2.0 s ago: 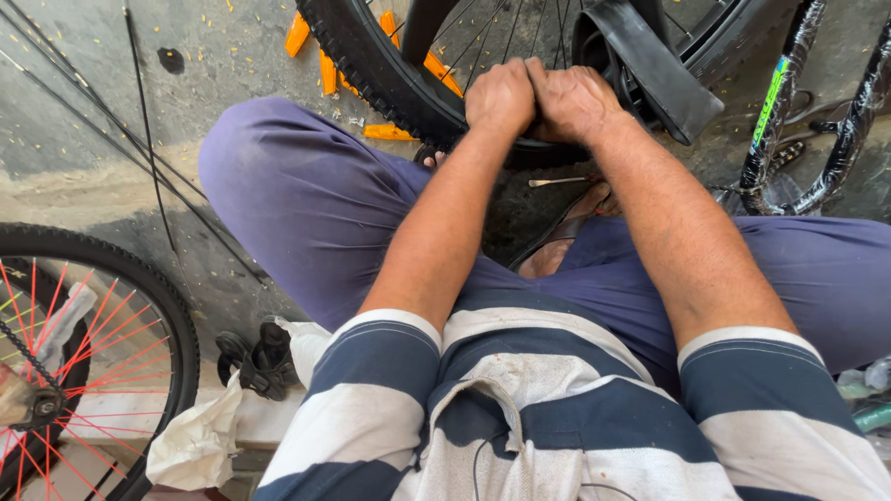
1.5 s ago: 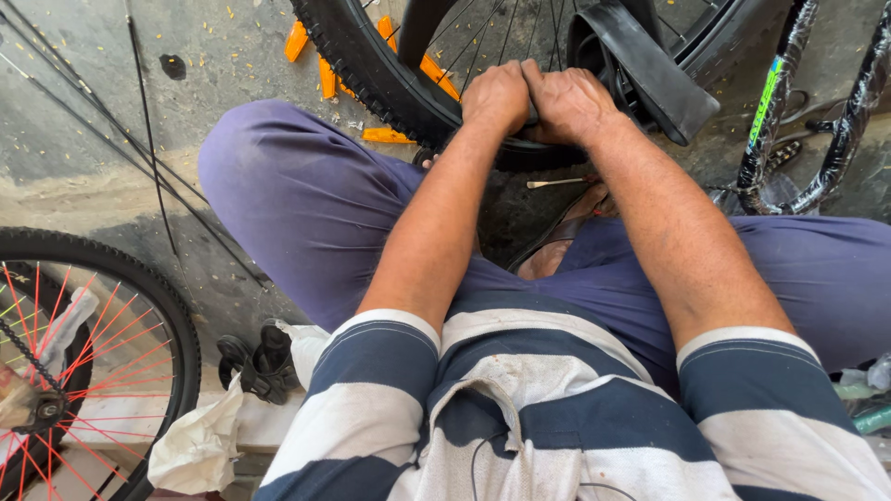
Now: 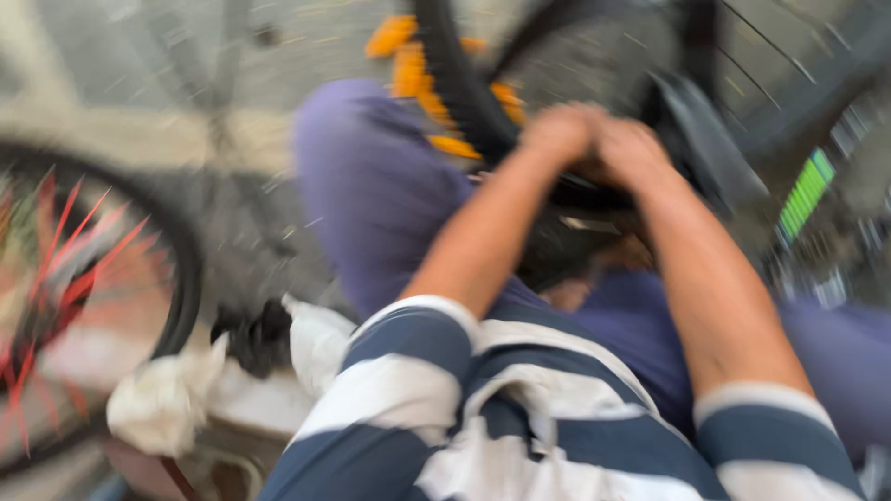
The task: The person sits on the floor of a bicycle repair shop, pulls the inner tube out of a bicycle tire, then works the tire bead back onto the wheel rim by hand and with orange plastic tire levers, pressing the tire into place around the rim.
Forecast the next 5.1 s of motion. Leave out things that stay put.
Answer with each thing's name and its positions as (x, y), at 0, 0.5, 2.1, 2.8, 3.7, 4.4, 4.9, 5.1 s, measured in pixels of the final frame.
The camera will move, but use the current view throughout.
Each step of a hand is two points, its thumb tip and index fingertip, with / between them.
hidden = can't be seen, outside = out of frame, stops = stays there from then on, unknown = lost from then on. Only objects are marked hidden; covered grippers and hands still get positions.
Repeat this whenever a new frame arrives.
black spoked bicycle wheel with fat knobby tire: (626, 56) (549, 50) (577, 110) (617, 75) (613, 59) stops
black rubber inner tube: (696, 125) hidden (663, 153) (663, 153) (715, 118) stops
left hand: (595, 152)/(593, 134) (598, 85)/(594, 79) (558, 162)/(554, 147) (566, 158)/(566, 131) (566, 151)/(564, 148) stops
right hand: (582, 165)/(593, 115) (577, 116)/(585, 74) (837, 133)/(820, 144) (688, 179)/(719, 178) (598, 127)/(595, 120) (585, 133)/(596, 130) (588, 131)/(601, 127) (591, 126)/(600, 127)

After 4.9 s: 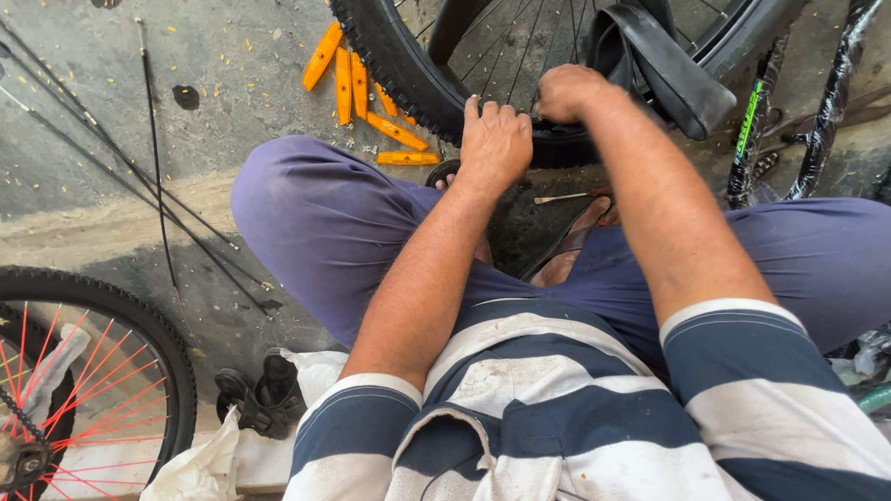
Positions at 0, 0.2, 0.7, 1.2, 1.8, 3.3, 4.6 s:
black spoked bicycle wheel with fat knobby tire: (540, 33) (541, 34) (537, 35) (533, 41) (534, 44) (517, 2) (523, 29)
black rubber inner tube: (657, 67) (658, 67) (658, 66) (644, 75) (638, 81) (605, 67) (615, 75)
left hand: (520, 131)/(517, 131) (518, 130)/(517, 129) (518, 131)/(515, 130) (514, 153)/(510, 148) (527, 99)/(527, 99) (536, 102)/(530, 83) (533, 96)/(525, 81)
right hand: (537, 110)/(548, 102) (539, 104)/(548, 102) (555, 131)/(536, 102) (537, 137)/(544, 94) (538, 128)/(539, 95) unknown

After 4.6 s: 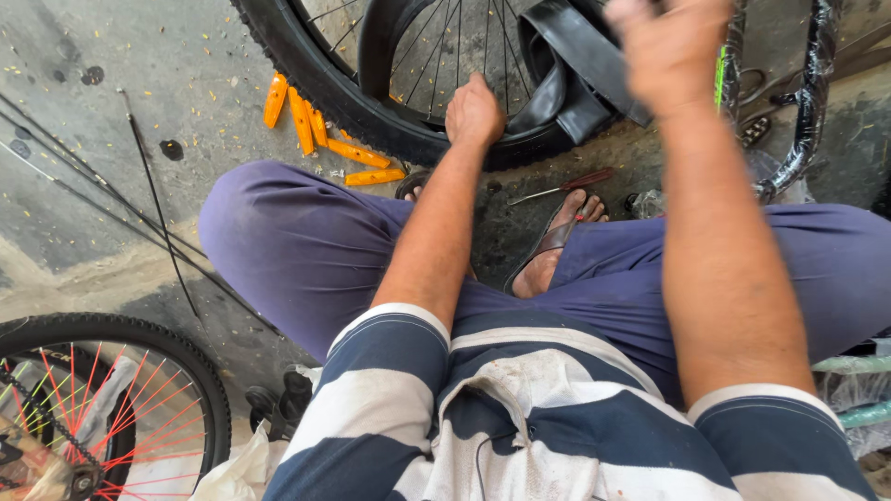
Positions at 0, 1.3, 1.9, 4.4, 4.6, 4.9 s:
black spoked bicycle wheel with fat knobby tire: (466, 35) (483, 44) (483, 42) outside outside outside
black rubber inner tube: (574, 63) (583, 68) (588, 64) (581, 22) (504, 38) (531, 39)
left hand: (488, 99)/(480, 84) (457, 140)/(454, 143) (454, 134)/(453, 141) (406, 119)/(388, 86) (405, 124)/(390, 86) (382, 106)/(383, 92)

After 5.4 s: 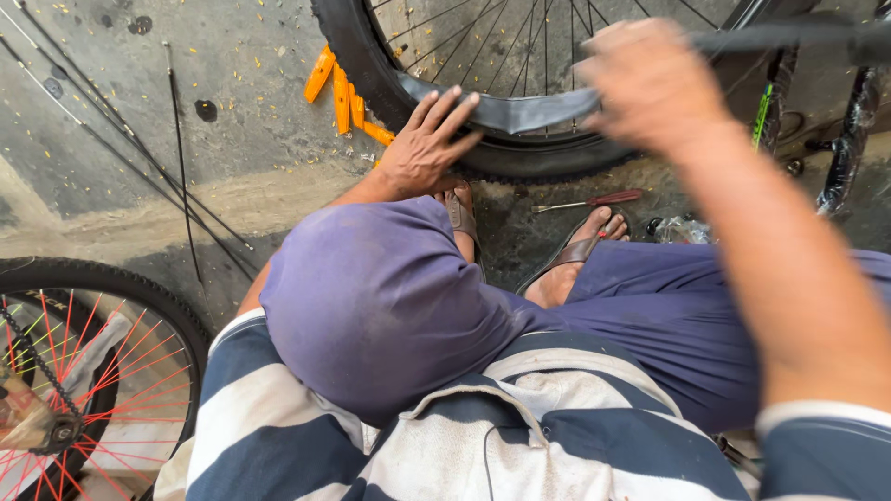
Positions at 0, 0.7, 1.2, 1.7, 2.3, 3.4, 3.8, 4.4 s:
black spoked bicycle wheel with fat knobby tire: (536, 28) (543, 48) (558, 38) (556, 24) (537, 44) (533, 45) (555, 18) (569, 11)
black rubber inner tube: (564, 106) (677, 102) (665, 126) (674, 123) (653, 89) (566, 161) (676, 107) (672, 76)
left hand: (456, 172)/(469, 135) (457, 144)/(460, 136) (447, 133)/(448, 126) (436, 122)/(428, 126) (481, 162)/(497, 138) (400, 80)/(398, 71) (393, 66)/(403, 37) (463, 140)/(465, 127)
right hand: (603, 116)/(597, 71) (554, 146)/(551, 129) (518, 203)/(521, 153) (553, 175)/(542, 146) (576, 127)/(564, 119) (595, 125)/(577, 110) (714, 66)/(754, 51) (552, 131)/(533, 116)

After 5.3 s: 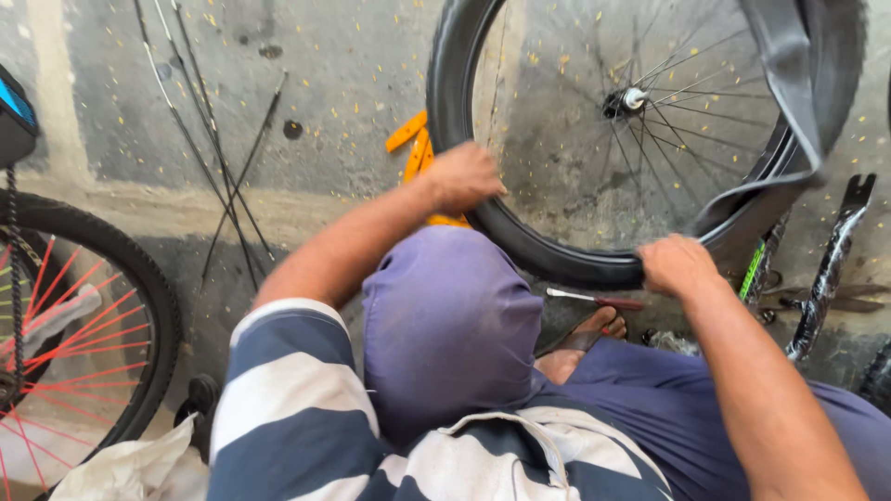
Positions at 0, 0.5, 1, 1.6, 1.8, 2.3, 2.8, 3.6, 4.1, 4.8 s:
black spoked bicycle wheel with fat knobby tire: (629, 102) (621, 91) (619, 95) (616, 111) (614, 115) (613, 123) (600, 131) (613, 115) (617, 113) (605, 106)
black rubber inner tube: (787, 125) (488, 38) (471, 94) (496, 111) (492, 114) (552, 211) (542, 240) hidden hidden hidden
left hand: (478, 196)/(478, 192) (470, 191)/(474, 133) (470, 213)/(504, 173) (513, 238)/(515, 230) (520, 244)/(520, 235) (508, 261)/(522, 200) (501, 260)/(509, 243) (505, 233)/(504, 224) (494, 224)/(493, 216) (507, 234)/(507, 222)
right hand: (632, 283)/(633, 262) (735, 235)/(726, 214) (529, 275)/(552, 221) (559, 291)/(564, 261) (575, 297)/(572, 262) (567, 297)/(596, 229) (567, 304)/(586, 247) (571, 283)/(567, 260) (542, 267)/(536, 235) (520, 273)/(520, 238)

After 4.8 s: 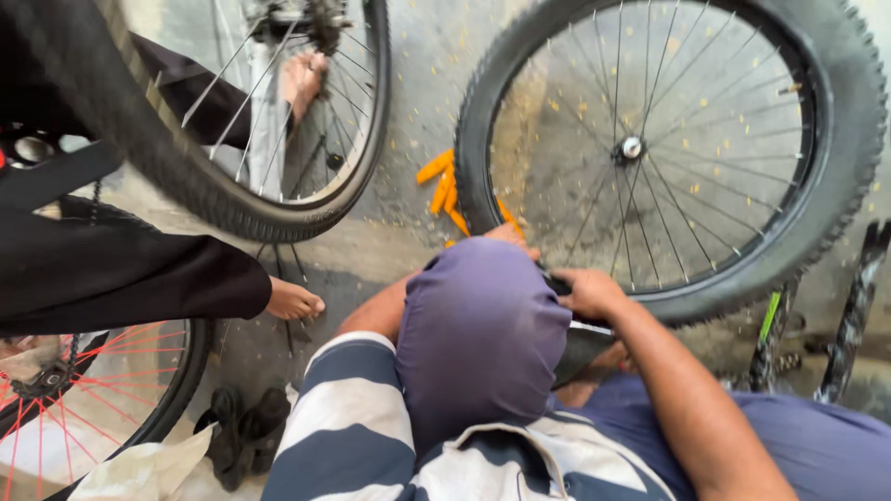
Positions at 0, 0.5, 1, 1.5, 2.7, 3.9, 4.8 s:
black spoked bicycle wheel with fat knobby tire: (631, 149) (629, 138) (656, 121) (716, 135) (710, 157) (731, 193) (724, 152)
left hand: (534, 266)/(534, 254) (497, 180)/(443, 176) (503, 145)/(490, 119) (606, 62)/outside (702, 98)/(665, 47) (777, 166)/outside (646, 142)/(612, 72)
right hand: (546, 305)/(546, 271) (556, 271)/(573, 264) (622, 198)/(655, 199) (603, 201)/(619, 177) (525, 195)/(531, 153) (571, 174)/(575, 146) (499, 167)/(523, 150)

